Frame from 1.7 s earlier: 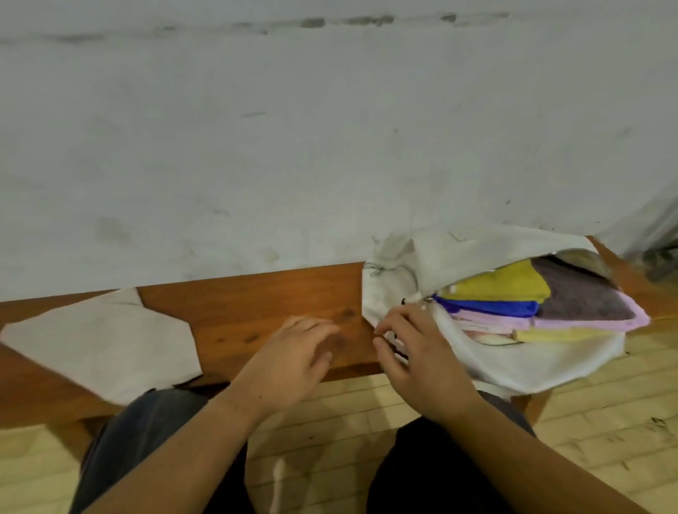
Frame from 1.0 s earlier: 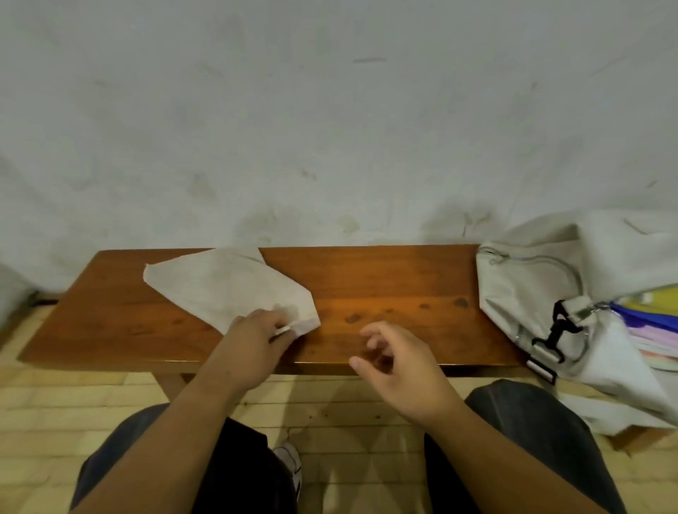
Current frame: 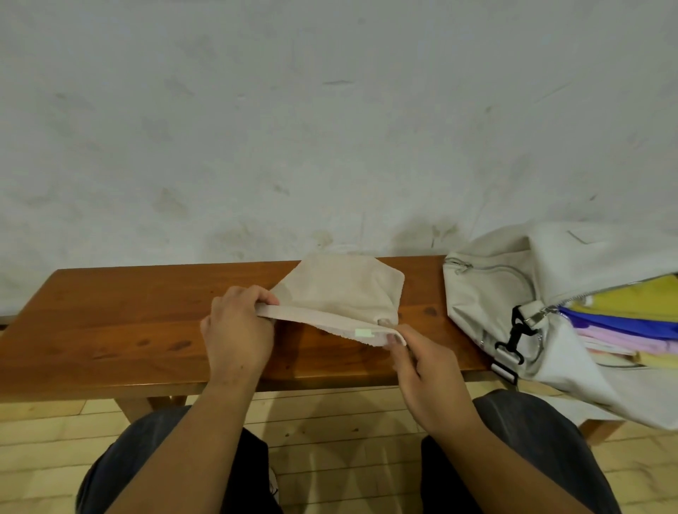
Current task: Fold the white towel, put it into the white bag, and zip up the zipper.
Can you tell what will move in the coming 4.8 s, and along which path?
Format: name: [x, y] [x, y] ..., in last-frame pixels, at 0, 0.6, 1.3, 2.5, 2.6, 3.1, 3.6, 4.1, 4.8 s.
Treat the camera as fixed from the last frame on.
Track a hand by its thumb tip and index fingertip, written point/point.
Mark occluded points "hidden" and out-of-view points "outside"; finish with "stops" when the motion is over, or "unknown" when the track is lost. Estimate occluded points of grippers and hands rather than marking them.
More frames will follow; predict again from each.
white towel: [339, 297] [342, 299] [346, 334] [342, 350] [346, 357] [344, 328] [341, 317] [342, 320] [335, 309]
left hand: [271, 308]/[276, 303] [261, 340]/[262, 344] [273, 318]/[276, 326] [257, 343]/[259, 365] [257, 341]/[260, 359] [273, 301]/[276, 305] [276, 286]/[274, 295] [274, 294]/[270, 299] [330, 320]/[321, 285]
right hand: [391, 337]/[374, 331] [420, 323]/[404, 314] [441, 322]/[424, 331] [438, 333]/[419, 339] [437, 335]/[435, 361] [410, 300]/[410, 302] [413, 290]/[412, 300] [409, 293]/[412, 300] [349, 331]/[358, 295]

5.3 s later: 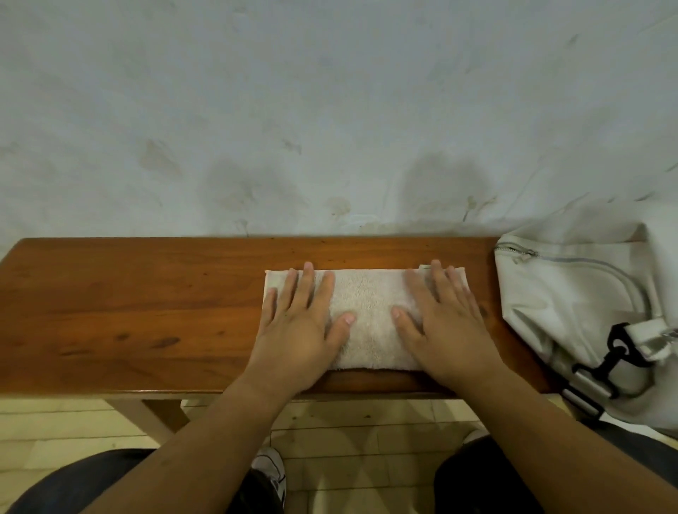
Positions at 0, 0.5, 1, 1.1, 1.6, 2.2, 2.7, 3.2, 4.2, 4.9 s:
white towel: [370, 318] [365, 320] [365, 322] [365, 321] [383, 314] [341, 317] [343, 316] [341, 317] [356, 333] [538, 411]
left hand: [350, 308]/[329, 265] [370, 400]/[372, 327] [401, 445]/[403, 357] [406, 440]/[409, 356] [332, 384]/[330, 348] [296, 322]/[287, 305] [300, 297]/[285, 298] [305, 310]/[315, 298] [314, 313]/[319, 281] [491, 369]/[467, 329]
right hand: [396, 304]/[408, 263] [464, 336]/[488, 356] [442, 336]/[454, 342] [444, 328]/[454, 325] [487, 283]/[491, 286] [334, 373]/[329, 371] [338, 356]/[336, 351] [320, 378]/[326, 348] [387, 312]/[386, 310] [591, 386]/[586, 356]

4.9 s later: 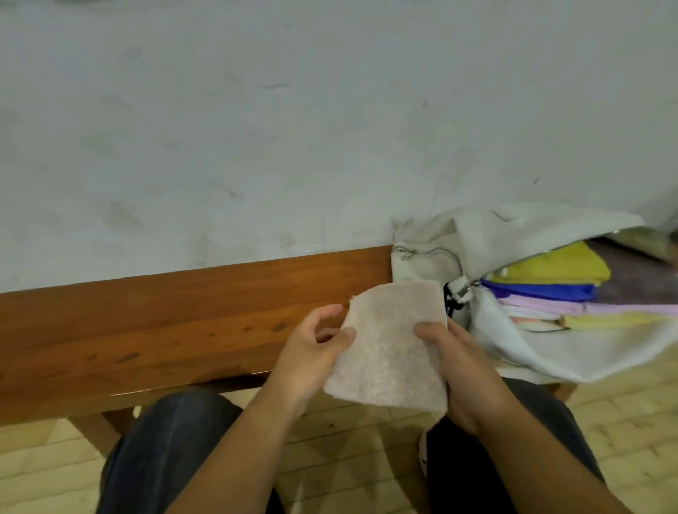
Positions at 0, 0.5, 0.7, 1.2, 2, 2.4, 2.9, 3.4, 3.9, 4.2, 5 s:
white towel: [390, 347] [586, 355] [650, 333] [663, 284] [637, 255] [623, 256] [615, 266] [603, 259] [663, 281] [659, 270] [659, 270]
white zippered bag: [535, 291] [535, 291] [535, 291] [535, 291] [524, 280] [529, 276] [560, 264] [560, 264] [560, 264] [560, 264] [558, 271]
left hand: [357, 323]/[346, 303] [538, 326]/[558, 312] [631, 307]/[639, 277] outside/[666, 235] [628, 257]/[598, 222] [594, 259]/[583, 234] [588, 271]/[576, 234] [599, 260]/[575, 230] [580, 310]/[566, 262] [558, 316]/[554, 251] [473, 301]/[462, 298]
right hand: [415, 322]/[415, 305] [626, 339]/[607, 327] [677, 311]/[656, 307] [628, 247]/[615, 225] [669, 218]/[650, 205] [673, 235]/[652, 217] [644, 264]/[645, 241] [605, 242]/[586, 242] [566, 280]/[564, 263] [583, 256]/[564, 266] [484, 302]/[478, 284]

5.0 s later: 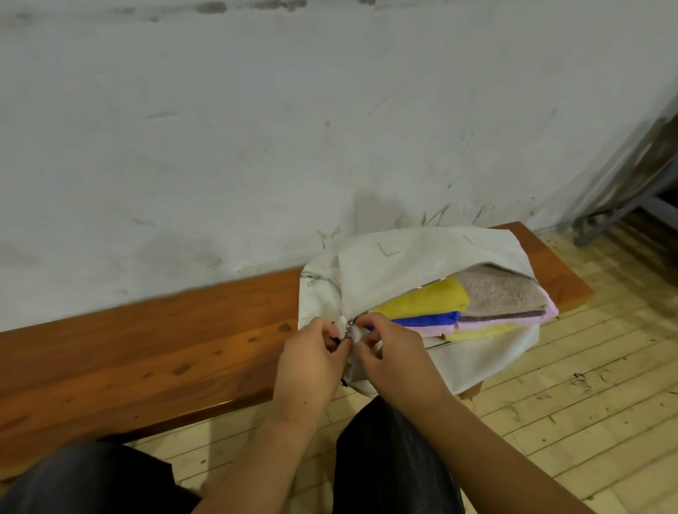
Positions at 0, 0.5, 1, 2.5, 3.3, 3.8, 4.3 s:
left hand: [351, 336]/[342, 334] [351, 334]/[356, 347] [352, 338]/[357, 301] [442, 318]/[451, 305] [512, 324]/[514, 298] [505, 290]/[516, 282] [506, 282]/[523, 269]
right hand: [357, 338]/[354, 321] [350, 338]/[351, 324] [347, 316]/[352, 322] [479, 305]/[489, 323] [535, 297]/[542, 318] [511, 288]/[515, 311] [538, 307]/[516, 298]

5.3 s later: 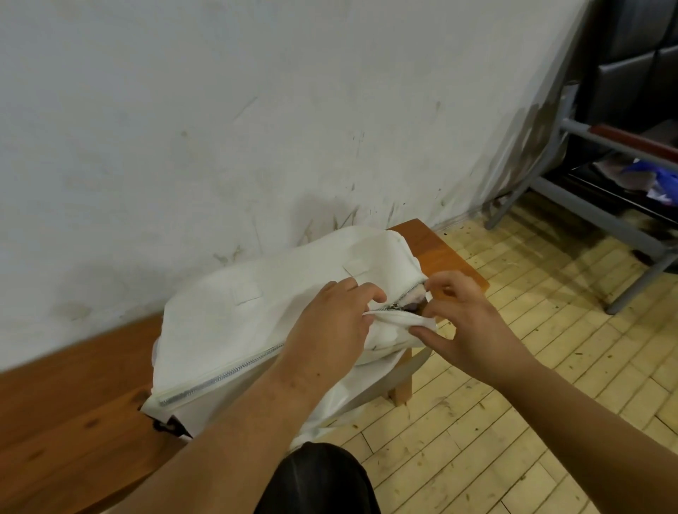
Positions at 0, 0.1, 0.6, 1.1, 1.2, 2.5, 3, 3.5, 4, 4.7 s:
left hand: [372, 309]/[387, 291] [372, 309]/[387, 291] [373, 308]/[386, 293] [372, 307]/[383, 289] [373, 308]/[385, 292] [373, 317]/[379, 270] [372, 317]/[378, 273] [365, 306]/[378, 274] [356, 289]/[372, 269] [361, 300]/[377, 281]
right hand: [414, 333]/[419, 325] [414, 335]/[414, 325] [402, 335]/[395, 319] [385, 300]/[381, 312] [386, 295]/[377, 306] [359, 307]/[394, 320] [382, 299]/[400, 315] [430, 280]/[434, 290] [440, 269]/[442, 277] [447, 270]/[447, 277]

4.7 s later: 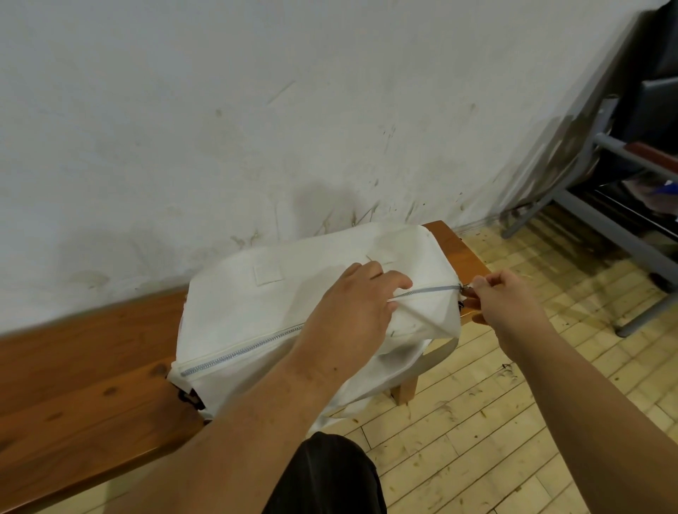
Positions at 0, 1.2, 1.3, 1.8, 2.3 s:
left hand: [393, 298]/[411, 280] [394, 305]/[411, 290] [394, 305]/[410, 290] [394, 307]/[412, 293] [378, 309]/[387, 296]
right hand: [477, 276]/[476, 283] [464, 284]/[460, 305] [464, 282]/[462, 303] [476, 290]/[468, 305] [477, 288]/[472, 306]

